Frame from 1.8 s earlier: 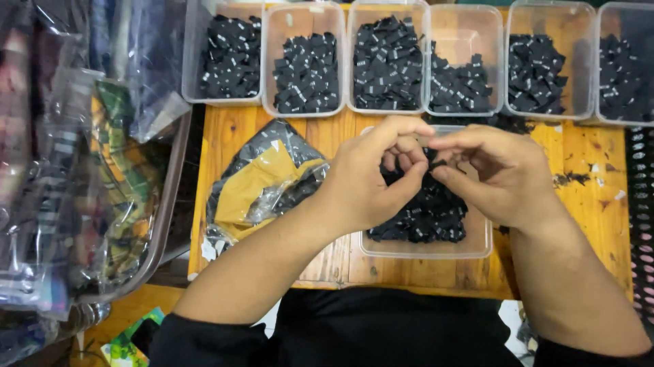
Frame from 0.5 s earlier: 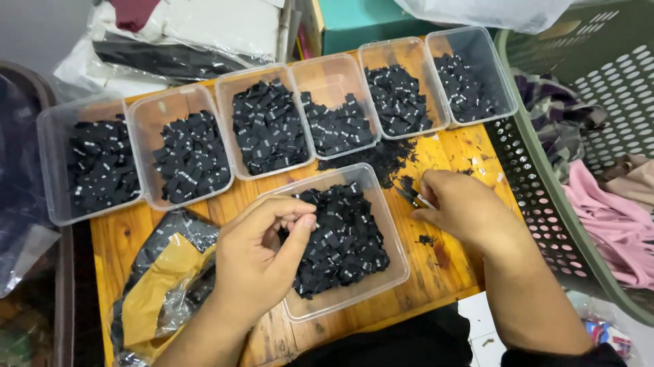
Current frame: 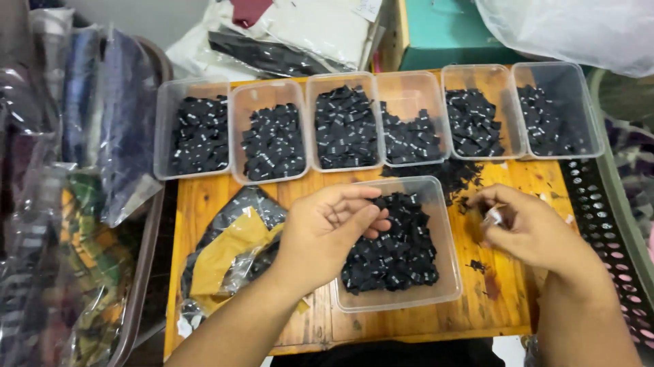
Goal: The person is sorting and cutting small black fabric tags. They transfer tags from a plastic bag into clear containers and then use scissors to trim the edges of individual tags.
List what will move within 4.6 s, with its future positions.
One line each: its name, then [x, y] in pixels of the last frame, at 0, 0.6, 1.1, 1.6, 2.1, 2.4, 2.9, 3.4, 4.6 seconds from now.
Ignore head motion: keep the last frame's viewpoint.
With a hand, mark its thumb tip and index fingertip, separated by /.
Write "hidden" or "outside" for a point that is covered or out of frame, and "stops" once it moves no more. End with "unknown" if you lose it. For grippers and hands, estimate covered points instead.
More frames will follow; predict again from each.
large square clear container of tags: [394, 244] [388, 247] [371, 242] [371, 235] [327, 242] [330, 239] [329, 237] [329, 251] [329, 251]
plastic bag of tags with yellow tape: [233, 255] [233, 255] [216, 244] [222, 277] [222, 277] [222, 277] [202, 268] [209, 271] [529, 244]
small black thread snips: [490, 215] [450, 223] [432, 216] [435, 212] [411, 222] [403, 230] [400, 231] [449, 218] hidden
small black fabric tag: [378, 202] [367, 192] [379, 191] hidden hidden hidden hidden hidden [553, 214]
left hand: [375, 212]/[382, 196] [360, 197]/[366, 183] [371, 196]/[374, 201] outside [424, 356]/[420, 362] [268, 341]/[276, 351] [157, 267]/[154, 260] [175, 294]/[172, 272] [551, 214]/[544, 207]
right hand: [489, 228]/[470, 213] [430, 235]/[422, 182] [417, 223]/[414, 188] [419, 220]/[417, 185] [389, 229]/[380, 205] [377, 243]/[377, 196] [377, 243]/[379, 190] [399, 255]/[405, 187] [590, 260]/[603, 248]

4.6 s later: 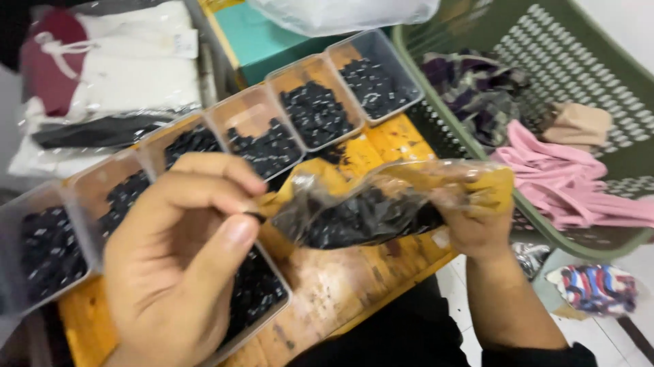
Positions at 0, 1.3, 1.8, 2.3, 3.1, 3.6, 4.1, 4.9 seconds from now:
plastic bag of tags with yellow tape: [383, 204] hidden hidden [420, 39] [232, 14] [237, 10] [242, 15] [235, 9]
small clear tub half full of tags: [255, 133] [255, 133] [255, 133] [256, 140] [260, 149] [266, 151] stops
small clear tub of tags: [315, 102] [315, 102] [309, 104] [324, 125] stops
left hand: [246, 219]/[250, 212] [217, 232]/[220, 236] [332, 179]/[333, 172] [274, 205]/[294, 164] [247, 174]/[249, 183] [214, 140]/[214, 141] [190, 129]/[189, 131] [193, 145]/[195, 145]

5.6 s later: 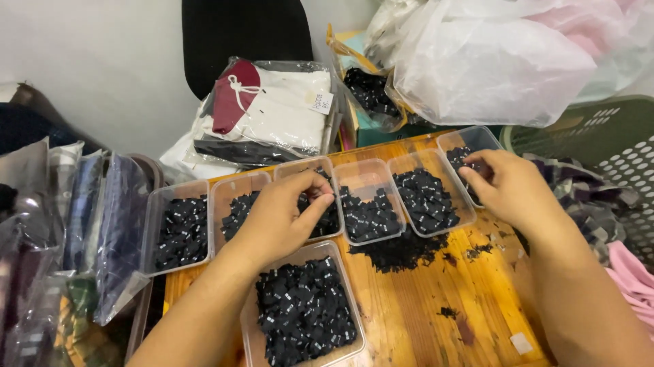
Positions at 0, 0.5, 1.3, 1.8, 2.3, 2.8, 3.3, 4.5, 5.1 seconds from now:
small black thread snips: hidden hidden hidden hidden [494, 225] hidden hidden [374, 245] [373, 264]
small black fabric tag: hidden hidden hidden hidden [209, 290] [204, 284] hidden hidden [222, 279]
small clear tub half full of tags: [369, 202] [369, 202] [369, 202] [369, 202] [369, 202] [369, 202] [369, 202] [353, 196] [356, 198]
small clear tub of tags: [430, 193] [430, 193] [430, 193] [430, 193] [430, 193] [422, 181] stops
left hand: [328, 197]/[330, 202] [309, 199]/[321, 200] [278, 200]/[288, 200] [272, 216]/[285, 215] [218, 295]/[220, 282] [211, 285]/[214, 275] [201, 286]/[207, 277] [218, 269]/[214, 237] [250, 286]/[242, 276]
right hand: [464, 171]/[464, 164] [416, 142]/[413, 138] [402, 125]/[403, 123] [419, 138]/[409, 132] [469, 235]/[458, 209] [444, 229]/[442, 209] [395, 230]/[400, 225] [359, 248]/[350, 228] [350, 277]/[341, 236]

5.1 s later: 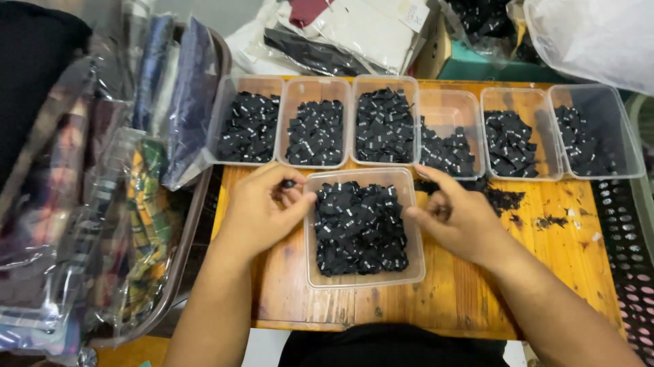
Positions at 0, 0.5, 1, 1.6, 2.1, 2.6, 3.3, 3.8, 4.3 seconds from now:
large square clear container of tags: [364, 227] [404, 248] [402, 262] [401, 279] [401, 285] stops
small black thread snips: [441, 209] [483, 211] [466, 209] [438, 209] [393, 171] [402, 178] [417, 178] [409, 188] [412, 201]
small black fabric tag: [288, 183] [297, 159] [326, 170] [371, 164] hidden hidden [378, 190] [381, 191] [391, 185]
small clear tub of tags: [315, 122] [315, 122] [315, 122] [315, 122] [312, 124] [316, 158] stops
left hand: [314, 198]/[308, 186] [301, 164]/[311, 155] [330, 177]/[340, 163] [367, 173]/[370, 149] [327, 168]/[329, 157] [335, 199]/[338, 184] [365, 189]/[372, 176] [374, 192]/[379, 181] [384, 190]/[387, 181]
right hand: [411, 216]/[413, 173] [459, 219]/[456, 200] [458, 218]/[440, 208] [418, 225]/[419, 217] [381, 175]/[382, 165] [394, 180]/[398, 177] [387, 191]/[387, 190] [407, 185]/[391, 196] [411, 189]/[386, 198]

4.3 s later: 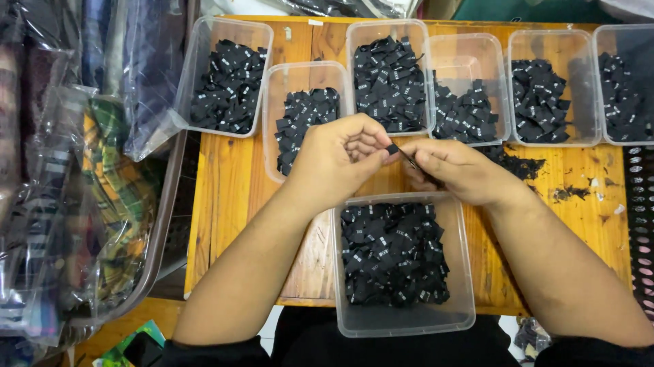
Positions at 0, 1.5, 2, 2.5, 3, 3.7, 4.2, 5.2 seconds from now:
small black thread snips: [417, 166] [405, 163] [405, 165] [407, 168] [436, 157] [439, 150] [441, 162] [432, 145]
small black fabric tag: [392, 149] [394, 153] [397, 159] [398, 162] [390, 165] [398, 156] [405, 167] [397, 144]
left hand: [385, 154]/[389, 144] [394, 157]/[388, 148] [395, 165]/[391, 153] [395, 167]/[393, 153] [394, 151]/[400, 141] [390, 154]/[396, 138] [399, 168]/[401, 162] [392, 149]/[397, 137]
right hand: [416, 153]/[386, 163] [411, 161]/[399, 181] [411, 163]/[405, 190] [412, 166]/[411, 192] [408, 175]/[407, 167] [408, 161]/[406, 157] [411, 169]/[411, 168] [439, 150]/[415, 151]

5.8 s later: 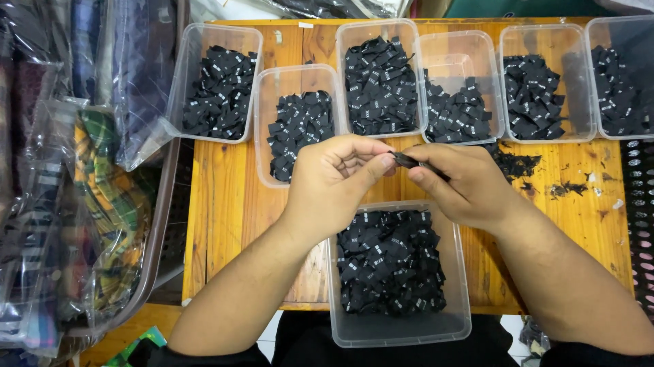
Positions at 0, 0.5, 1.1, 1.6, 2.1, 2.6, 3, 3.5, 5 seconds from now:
small black thread snips: [417, 164] [417, 164] [417, 167] [421, 168] [419, 168] [420, 169] [433, 146] [437, 152] [452, 179]
small black fabric tag: [394, 155] [395, 155] [397, 160] [398, 160] [397, 161] [399, 163] [386, 155] [295, 117] hidden
left hand: [387, 157]/[390, 149] [391, 160]/[392, 151] [394, 163]/[394, 154] [393, 166]/[395, 157] [394, 166]/[396, 157] [395, 170]/[400, 158] [377, 160]/[384, 143] [297, 128]/[289, 117] [394, 214]/[394, 208]
right hand: [409, 164]/[396, 156] [410, 164]/[396, 156] [412, 164]/[398, 160] [415, 166]/[402, 162] [412, 168]/[399, 162] [415, 165]/[400, 163] [432, 146]/[412, 144] [432, 156]/[413, 141] [426, 199]/[408, 171]

